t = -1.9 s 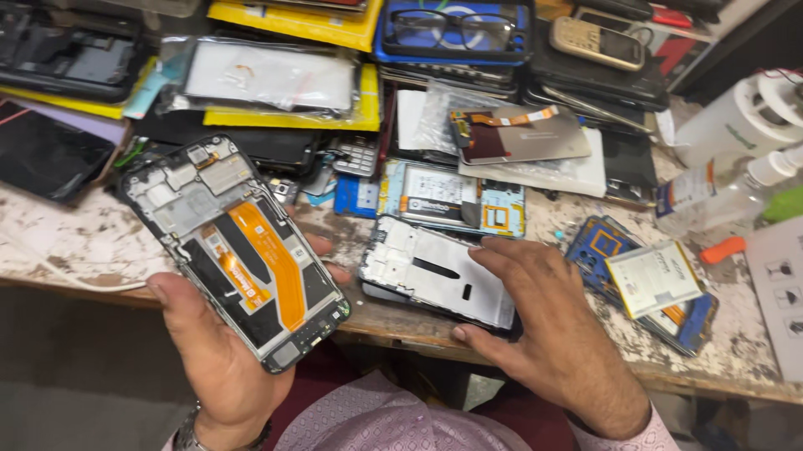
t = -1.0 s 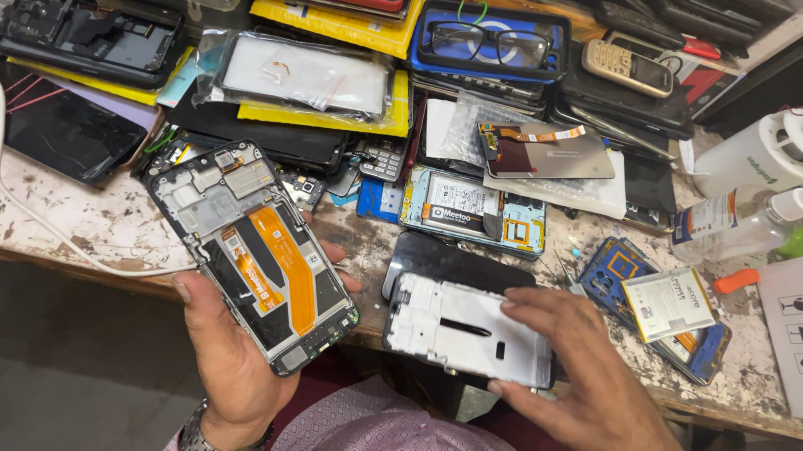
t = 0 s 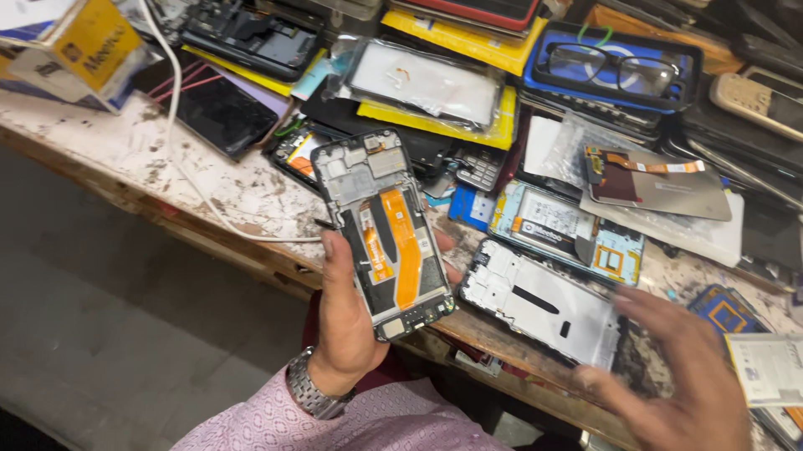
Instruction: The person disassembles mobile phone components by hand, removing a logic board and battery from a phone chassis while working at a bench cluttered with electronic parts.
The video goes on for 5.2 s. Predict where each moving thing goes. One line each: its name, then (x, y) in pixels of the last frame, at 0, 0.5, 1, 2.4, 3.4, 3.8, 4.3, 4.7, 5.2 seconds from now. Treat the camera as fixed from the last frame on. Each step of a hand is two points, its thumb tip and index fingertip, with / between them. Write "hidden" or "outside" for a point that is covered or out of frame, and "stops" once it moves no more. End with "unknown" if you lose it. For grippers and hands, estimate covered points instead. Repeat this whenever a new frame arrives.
phone chassis with orange flex cable and black screen: (383, 234) (402, 234) (399, 223) (430, 225) (425, 237) (425, 235) (434, 225) (427, 224) (435, 227)
left hand: (323, 231)/(417, 205) (342, 227)/(422, 205) (334, 223)/(438, 210) (352, 248)/(430, 227) (362, 235)/(460, 243) (354, 234)/(459, 235) (371, 221)/(465, 236) (340, 220)/(463, 214) (356, 251)/(486, 233)
right hand: (588, 361)/(630, 308) (670, 360)/(693, 344) (663, 347)/(682, 327) (478, 292)/(472, 286) (426, 348)/(431, 315) (416, 352)/(414, 322) (423, 348)/(428, 324) (481, 333)/(503, 303) (485, 327)/(500, 300)

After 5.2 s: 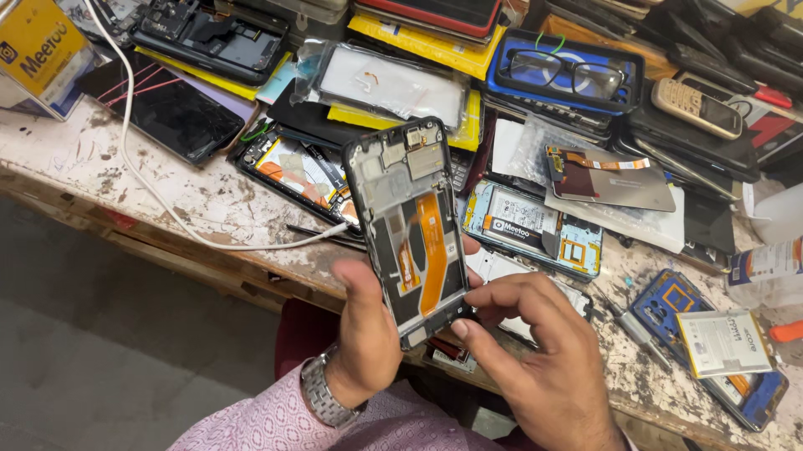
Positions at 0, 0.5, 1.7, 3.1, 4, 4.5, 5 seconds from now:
phone chassis with orange flex cable and black screen: (409, 233) (411, 242) (381, 244) (457, 190) (461, 183) (484, 184) (482, 184)
left hand: (332, 262)/(458, 236) (370, 331)/(454, 241) (308, 281)/(432, 227) (455, 242)/(426, 165) (425, 213)/(424, 193) (453, 225)/(452, 192) (447, 222)/(447, 195)
right hand: (463, 328)/(476, 300) (458, 328)/(471, 295) (466, 323)/(471, 290) (482, 287)/(475, 242) (508, 254)/(479, 231) (504, 244)/(474, 225) (502, 241)/(477, 217)

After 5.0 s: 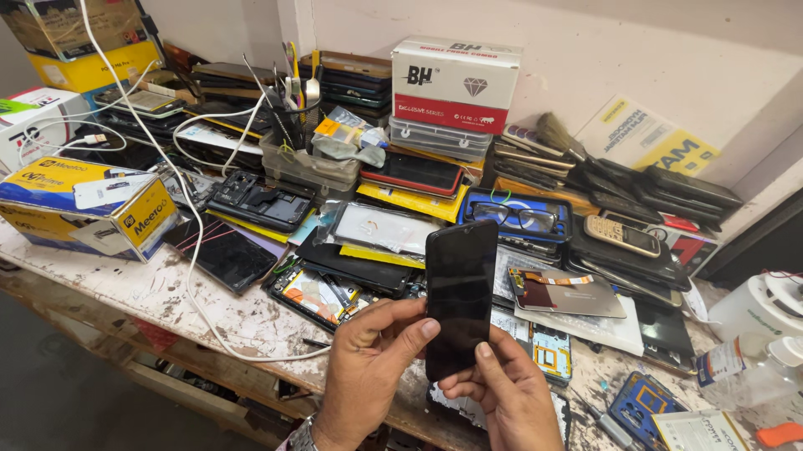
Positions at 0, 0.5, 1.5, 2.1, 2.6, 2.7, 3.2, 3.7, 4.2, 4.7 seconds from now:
phone chassis with orange flex cable and black screen: (459, 301) (460, 302) (454, 302) (446, 297) (442, 298) (441, 298) (438, 300) (424, 303) (423, 312) (423, 317)
left hand: (431, 327)/(431, 308) (427, 329)/(427, 307) (419, 326)/(419, 306) (412, 314)/(416, 298) (407, 310)/(415, 294) (407, 309)/(415, 295) (406, 307)/(416, 294) (439, 344)/(438, 298) (416, 337)/(433, 318) (412, 343)/(432, 320)
right hand: (484, 348)/(464, 329) (483, 348)/(471, 323) (479, 350)/(469, 327) (477, 353)/(466, 332) (464, 364)/(462, 338) (463, 365)/(462, 338) (456, 374)/(462, 338) (419, 401)/(441, 356) (410, 413)/(428, 361) (404, 420)/(421, 366)

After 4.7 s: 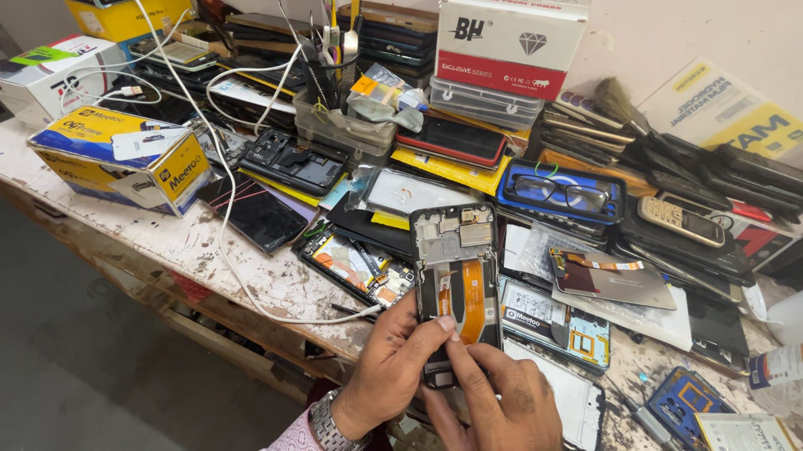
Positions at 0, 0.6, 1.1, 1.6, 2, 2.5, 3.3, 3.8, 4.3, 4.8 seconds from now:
phone chassis with orange flex cable and black screen: (458, 293) (487, 330) (493, 340) (482, 352) (495, 350) (509, 361) (490, 385) (485, 390) (476, 379) (463, 358)
left hand: (446, 320)/(469, 297) (471, 356)/(484, 350) (475, 365)/(489, 347) (457, 378)/(469, 370) (479, 369)/(502, 355) (491, 381)/(510, 369) (471, 403)/(476, 383) (475, 399)/(476, 398) (461, 389)/(464, 393) (449, 373)/(463, 341)
right hand: (431, 394)/(453, 343) (496, 309)/(523, 234) (487, 322)/(501, 271) (481, 332)/(498, 282) (549, 338)/(567, 288) (521, 353)/(526, 328) (502, 404)/(495, 369) (513, 381)/(511, 369) (595, 391)/(610, 376) outside

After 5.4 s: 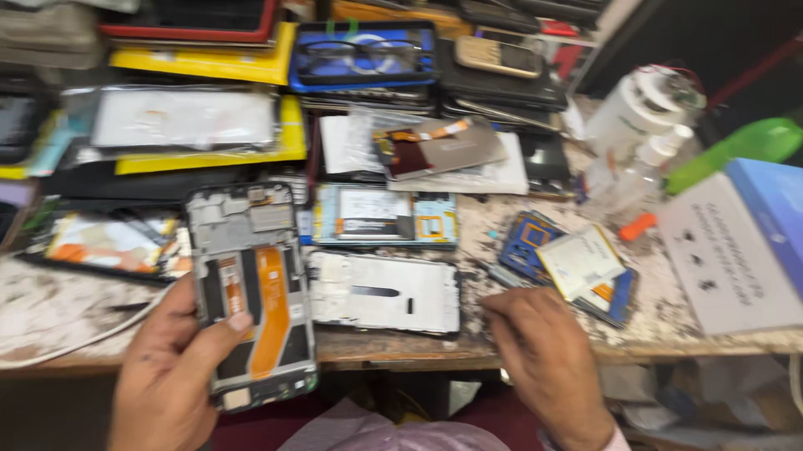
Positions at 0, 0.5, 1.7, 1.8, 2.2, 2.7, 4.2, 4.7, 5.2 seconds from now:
phone chassis with orange flex cable and black screen: (252, 296) (185, 309) (259, 309) (257, 304) (305, 409) (295, 442) (293, 430) (291, 427) (296, 419)
left hand: (238, 320)/(242, 270) (179, 334)/(177, 283) (245, 333)/(251, 270) (252, 331)/(245, 266) (276, 351)/(289, 296) (247, 403)/(270, 352) (237, 422)/(261, 353) (231, 426)/(251, 357) (245, 426)/(257, 352)
right hand: (493, 319)/(491, 304) (428, 332)/(428, 306) (368, 313)/(353, 303) (378, 296)/(371, 283) (325, 342)/(330, 333) (335, 417)/(337, 410) (298, 439)/(277, 430) (309, 443)/(281, 429) (311, 442)/(279, 425)

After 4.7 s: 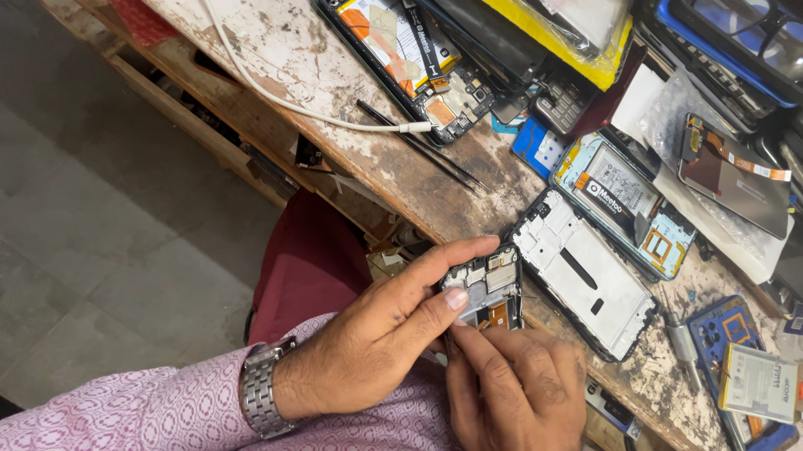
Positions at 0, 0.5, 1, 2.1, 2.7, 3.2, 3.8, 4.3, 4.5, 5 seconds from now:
phone chassis with orange flex cable and black screen: (484, 332) (492, 329) (500, 325) (518, 335) (528, 356) (540, 347) (477, 264) (504, 258) (543, 262) (561, 270)
left hand: (459, 295)/(494, 244) (464, 303)/(500, 243) (467, 294)/(503, 239) (490, 286)/(520, 243) (530, 264)/(560, 232) (533, 315)/(551, 251) (454, 290)/(470, 218) (485, 284)/(501, 210) (521, 288)/(534, 212) (536, 296)/(555, 216)
right hand: (457, 348)/(463, 323) (462, 350)/(465, 319) (473, 355)/(478, 329) (491, 314)/(551, 206) (593, 347)/(611, 274) (589, 337)/(611, 278) (657, 372)/(694, 365) (765, 394)/outside (727, 381)/(790, 380) (759, 391)/outside

